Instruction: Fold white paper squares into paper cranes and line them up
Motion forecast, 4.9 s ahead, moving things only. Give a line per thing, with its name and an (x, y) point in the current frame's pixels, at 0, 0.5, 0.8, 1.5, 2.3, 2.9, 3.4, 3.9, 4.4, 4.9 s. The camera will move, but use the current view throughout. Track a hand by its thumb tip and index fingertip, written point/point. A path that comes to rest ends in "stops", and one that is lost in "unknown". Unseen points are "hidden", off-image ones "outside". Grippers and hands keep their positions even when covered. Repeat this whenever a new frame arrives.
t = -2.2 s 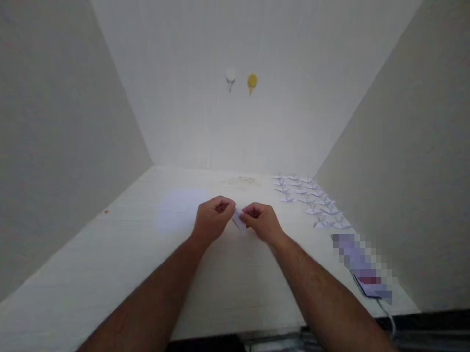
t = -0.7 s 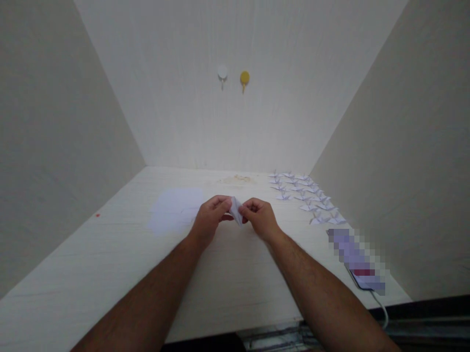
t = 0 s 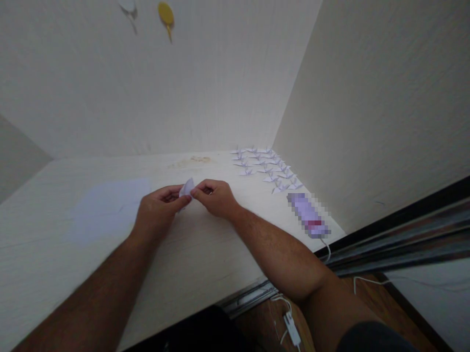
right hand: (188, 191)/(193, 195) (190, 192)/(196, 198) (189, 192)/(195, 197) (191, 189)/(198, 194) (193, 188)/(198, 192) (195, 189)/(197, 187) (198, 189)/(196, 188) (196, 188)/(198, 186) (191, 190)/(196, 190) (192, 189)/(197, 189)

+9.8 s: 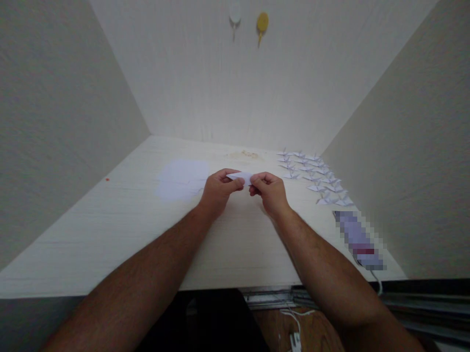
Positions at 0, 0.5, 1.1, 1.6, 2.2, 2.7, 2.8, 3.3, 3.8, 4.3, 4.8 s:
partly folded white paper crane: (243, 178) (240, 179) (240, 175) (249, 177) (247, 178) (244, 183) (246, 184) (246, 187) (245, 186) (245, 188) (245, 179)
left hand: (246, 180)/(240, 175) (241, 175)/(238, 177) (237, 172)/(235, 173) (243, 181)/(247, 177) (248, 182)/(240, 179) (245, 186)/(244, 175) (244, 186)/(243, 176) (245, 187)/(243, 182) (246, 184)/(241, 182) (242, 184)/(240, 182) (245, 182)/(239, 175)
right hand: (250, 177)/(251, 181) (246, 181)/(249, 185) (250, 177)/(251, 180) (257, 173)/(263, 165) (250, 180)/(254, 172) (248, 183)/(252, 179) (248, 183)/(251, 179) (249, 186)/(250, 183) (248, 185)/(250, 184) (251, 187)/(251, 184) (249, 184)/(252, 177)

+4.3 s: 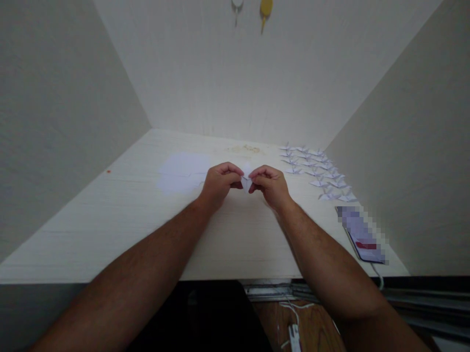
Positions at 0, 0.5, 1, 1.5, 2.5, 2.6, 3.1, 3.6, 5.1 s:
partly folded white paper crane: (246, 181) (247, 172) (248, 170) (244, 173) (247, 177) (248, 176) (246, 175) (245, 173) (242, 175)

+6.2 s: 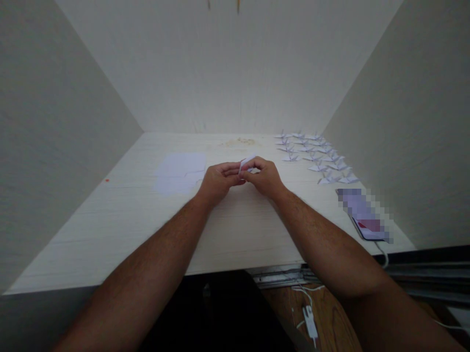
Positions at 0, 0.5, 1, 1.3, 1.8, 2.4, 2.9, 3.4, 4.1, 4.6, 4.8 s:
partly folded white paper crane: (248, 166) (245, 166) (245, 165) (244, 166) (243, 168) (242, 169) (238, 169) (241, 169) (246, 168) (242, 167) (241, 168)
left hand: (248, 177)/(245, 166) (246, 176)/(243, 166) (246, 176)/(245, 165) (246, 174)/(244, 166) (243, 172)/(241, 166) (238, 177)/(245, 166) (239, 173)/(244, 164) (238, 172)/(241, 165) (244, 173)/(243, 166) (237, 171)/(239, 164) (237, 172)/(240, 166)
right hand: (240, 173)/(243, 171) (242, 171)/(244, 171) (244, 172)/(244, 173) (243, 173)/(244, 173) (247, 171)/(250, 171) (249, 170)/(250, 172) (241, 174)/(241, 170) (239, 178)/(243, 173) (248, 167)/(250, 168) stops

